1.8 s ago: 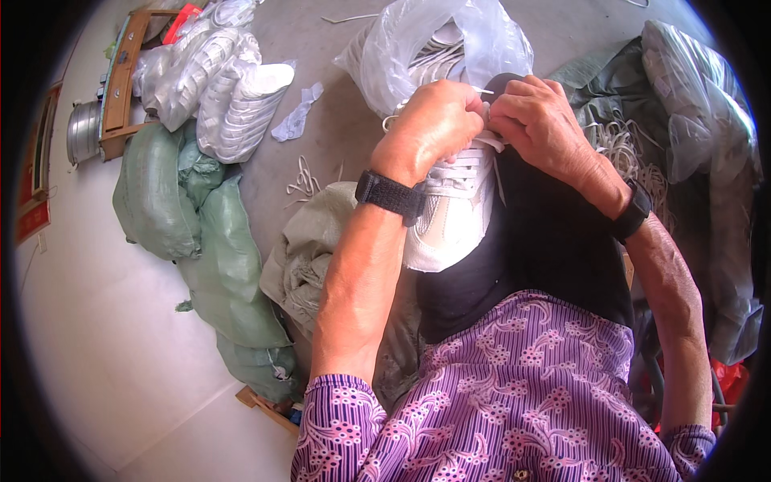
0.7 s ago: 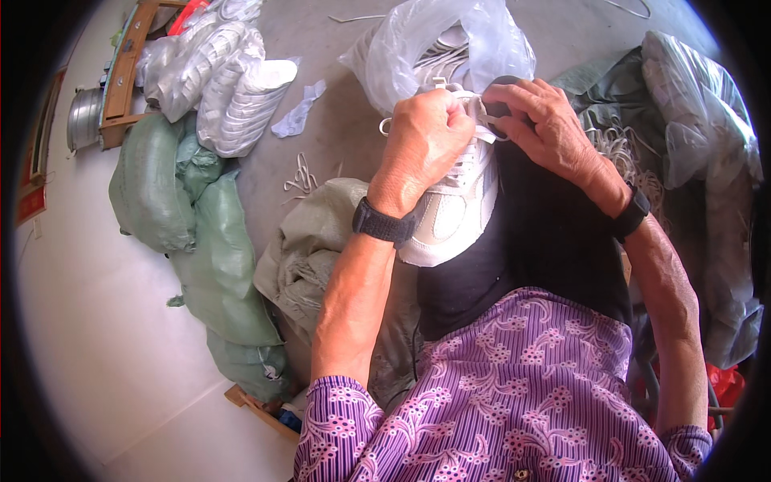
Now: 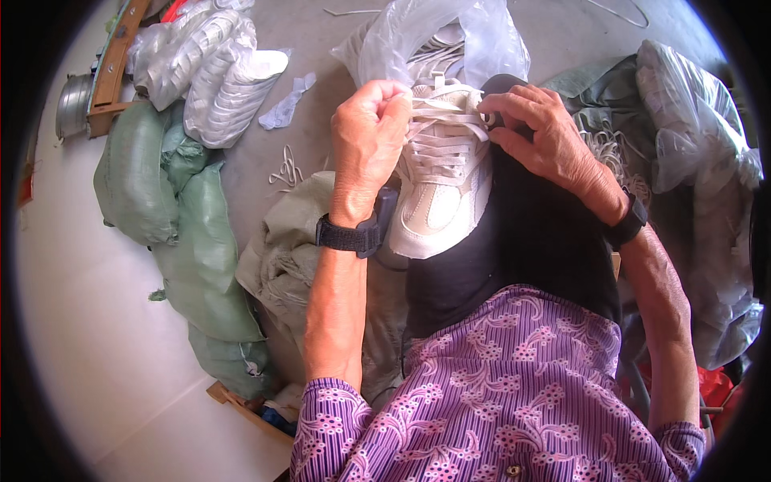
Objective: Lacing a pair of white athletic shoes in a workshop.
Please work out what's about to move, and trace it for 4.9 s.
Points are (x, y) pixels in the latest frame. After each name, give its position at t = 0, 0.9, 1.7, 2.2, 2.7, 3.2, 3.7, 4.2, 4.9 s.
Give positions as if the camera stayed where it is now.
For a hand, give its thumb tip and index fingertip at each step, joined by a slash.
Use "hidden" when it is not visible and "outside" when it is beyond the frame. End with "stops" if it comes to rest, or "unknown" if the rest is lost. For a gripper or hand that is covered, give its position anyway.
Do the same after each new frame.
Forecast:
left hand: (410, 95)/(409, 99) (376, 113)/(390, 119) (387, 112)/(404, 118) (393, 115)/(404, 118) (379, 97)/(396, 108) (381, 90)/(392, 105) (374, 120)/(382, 126) (380, 135)/(388, 141) (394, 113)/(389, 117)
right hand: (500, 132)/(487, 110) (512, 131)/(510, 123) (460, 104)/(459, 97) (449, 82)/(453, 79) (474, 62)/(473, 66) (476, 72)/(475, 70) (474, 81)/(472, 80) (467, 94)/(469, 88) (474, 95)/(476, 87)

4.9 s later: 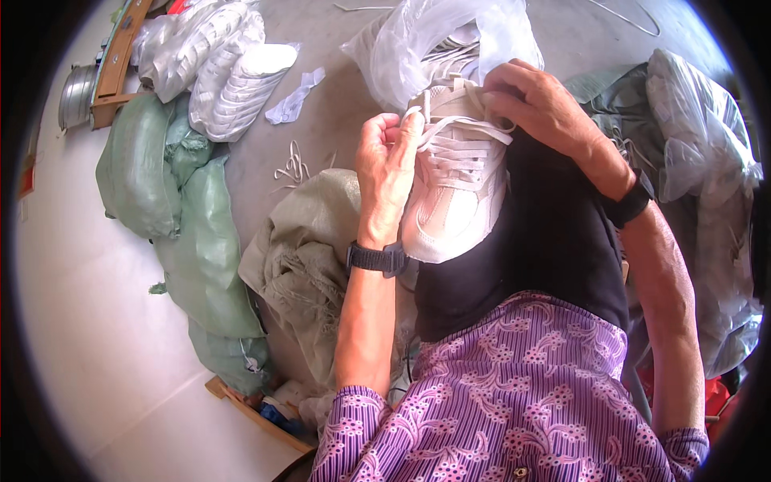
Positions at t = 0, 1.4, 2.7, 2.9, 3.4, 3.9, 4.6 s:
white laced shoe upper: (455, 171) (439, 161) (146, 99) (239, 72) (134, 176) (239, 146) (455, 242)
white laced shoe upper: hidden hidden (414, 68) (446, 82) (568, 163) (453, 99) (514, 205)
white flat shoelace: (455, 130) (421, 126) hidden hidden (84, 264) (236, 250) (377, 287)
left hand: (411, 114)/(404, 117) (387, 109)/(397, 116) (124, 41)/(148, 15) (127, 28)/(158, 5) (92, 204)/(136, 102) (275, 139)/(330, 76) (356, 185)/(385, 144)
right hand: (491, 100)/(492, 91) (520, 118)/(512, 109) (444, 31)/outside (422, 56)/(394, 40) (609, 34)/(589, 6) (540, 183)/(496, 172) (544, 247)/(538, 179)

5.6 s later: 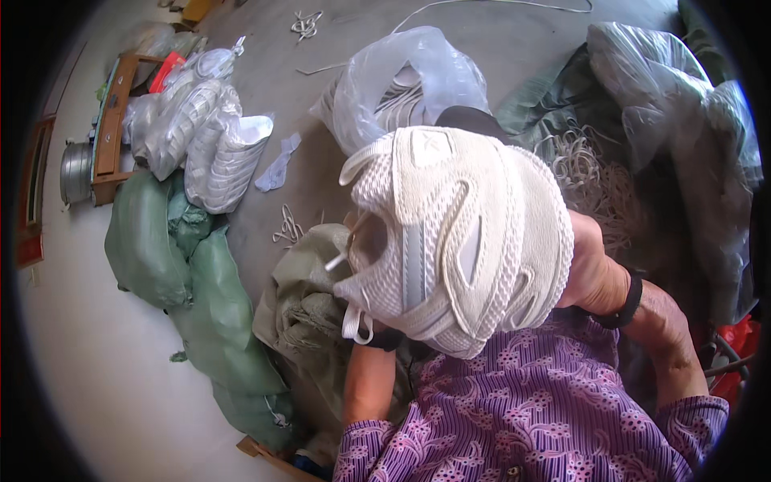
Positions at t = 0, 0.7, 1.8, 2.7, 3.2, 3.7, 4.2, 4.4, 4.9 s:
white laced shoe upper: (422, 253) (452, 238) (594, 90) (588, 87) stops
white laced shoe upper: (476, 235) (490, 229) (599, 93) (594, 88) stops
white unlaced shoe upper: hidden hidden (416, 124) (416, 124) (453, 115) (421, 84) (392, 101) (334, 87) (388, 176)
white unlaced shoe upper: hidden hidden hidden hidden hidden hidden (422, 60) (399, 40) (447, 102)
white flat shoelace: (357, 319) (381, 325) hidden hidden hidden hidden hidden hidden hidden
left hand: (346, 233)/(363, 199) (353, 230)/(372, 196) (360, 209)/(358, 215) (381, 198)/(366, 207) (374, 201)/(361, 211) (391, 154)/(369, 144) (392, 108)/(364, 99) (334, 96)/(311, 67) (334, 198)/(327, 149)
right hand: (508, 229)/(477, 203) (565, 271)/(483, 195) (561, 78)/(575, 80) (424, 134)/(428, 142) (472, 100)/(467, 103) (438, 67)/(440, 64) (437, 57)/(436, 54) (455, 39)/(460, 31) (470, 176)/(445, 149)

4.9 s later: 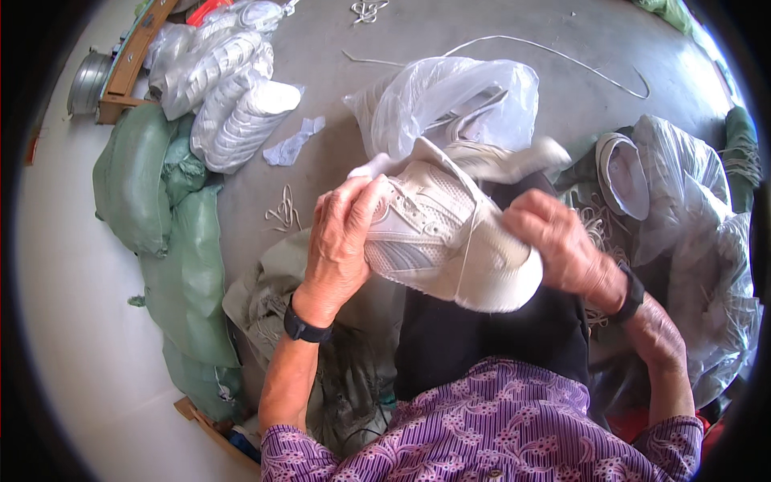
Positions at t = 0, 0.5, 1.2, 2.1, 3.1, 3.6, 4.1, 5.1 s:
white unlaced shoe upper: (440, 229) (441, 251) (409, 208) (453, 155) (321, 269) hidden hidden hidden
white unlaced shoe upper: (506, 160) (518, 157) (488, 253) (459, 227) (442, 249) (459, 249) (464, 287) (450, 282)
left hand: (368, 225)/(386, 178) (405, 218)/(400, 201) (397, 165)/(344, 171) unknown
right hand: (514, 252)/(503, 222) (514, 272)/(499, 263) (509, 205)/(495, 190) (393, 198)/(385, 158) (450, 323)/(450, 319) (425, 340)/(431, 330) (443, 391)/(446, 385) (508, 232)/(501, 232)

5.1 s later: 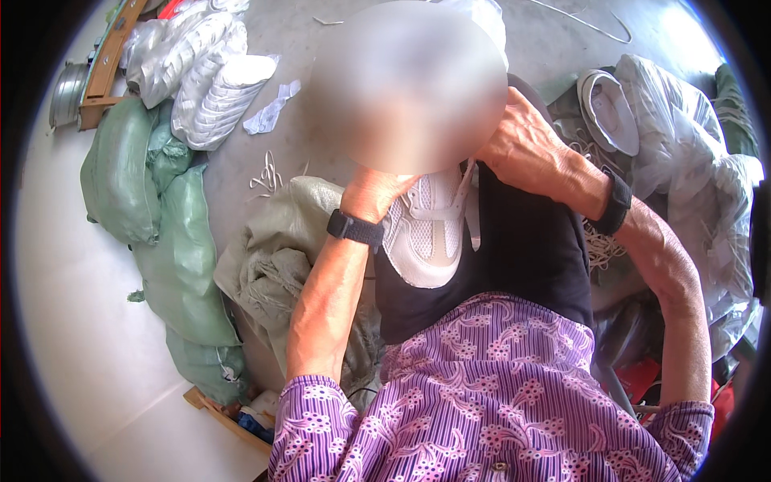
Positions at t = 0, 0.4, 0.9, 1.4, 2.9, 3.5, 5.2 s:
white unlaced shoe upper: (428, 211) (420, 213) (398, 204) (402, 194) hidden hidden (288, 388)
white flat shoelace: hidden hidden (574, 209) (540, 169) hidden (535, 301) (508, 277)
left hand: (437, 145)/(425, 114) (409, 134)/(402, 119) (372, 132)/(376, 118) (386, 126)/(384, 108) unknown
right hand: (481, 150)/(473, 150) (446, 161)/(433, 147) (582, 194)/(579, 194) (559, 174)/(558, 172) (544, 289)/(537, 272) (548, 250)/(538, 237) (437, 255)/(430, 241)

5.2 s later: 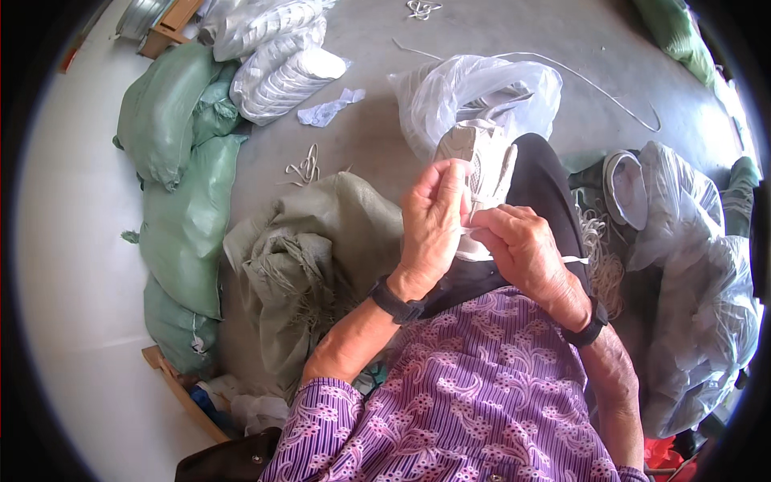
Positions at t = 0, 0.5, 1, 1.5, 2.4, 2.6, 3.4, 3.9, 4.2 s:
white unlaced shoe upper: (476, 181) (477, 173) (493, 180) (500, 179) (499, 183) (497, 184) (492, 186) (485, 188) (483, 190)
white flat shoelace: (530, 255) (495, 262) (498, 254) (498, 254) (496, 253) (495, 255) (502, 257) (505, 257) (508, 258)
left hand: (459, 166)/(474, 168) (478, 218)/(479, 214) (469, 192)/(460, 196) (470, 192)/(461, 193) (468, 195)/(467, 196) (465, 196)/(462, 198) (470, 191)/(465, 193) (475, 189)/(473, 190) (486, 193)/(481, 188)
right hand: (478, 234)/(477, 221) (498, 223)/(496, 216) (537, 234)/(537, 232) (535, 238)/(534, 236) (534, 238)/(534, 236) (533, 239)/(533, 237) (534, 214)/(534, 212) (529, 209)/(528, 207) (515, 200)/(515, 199)

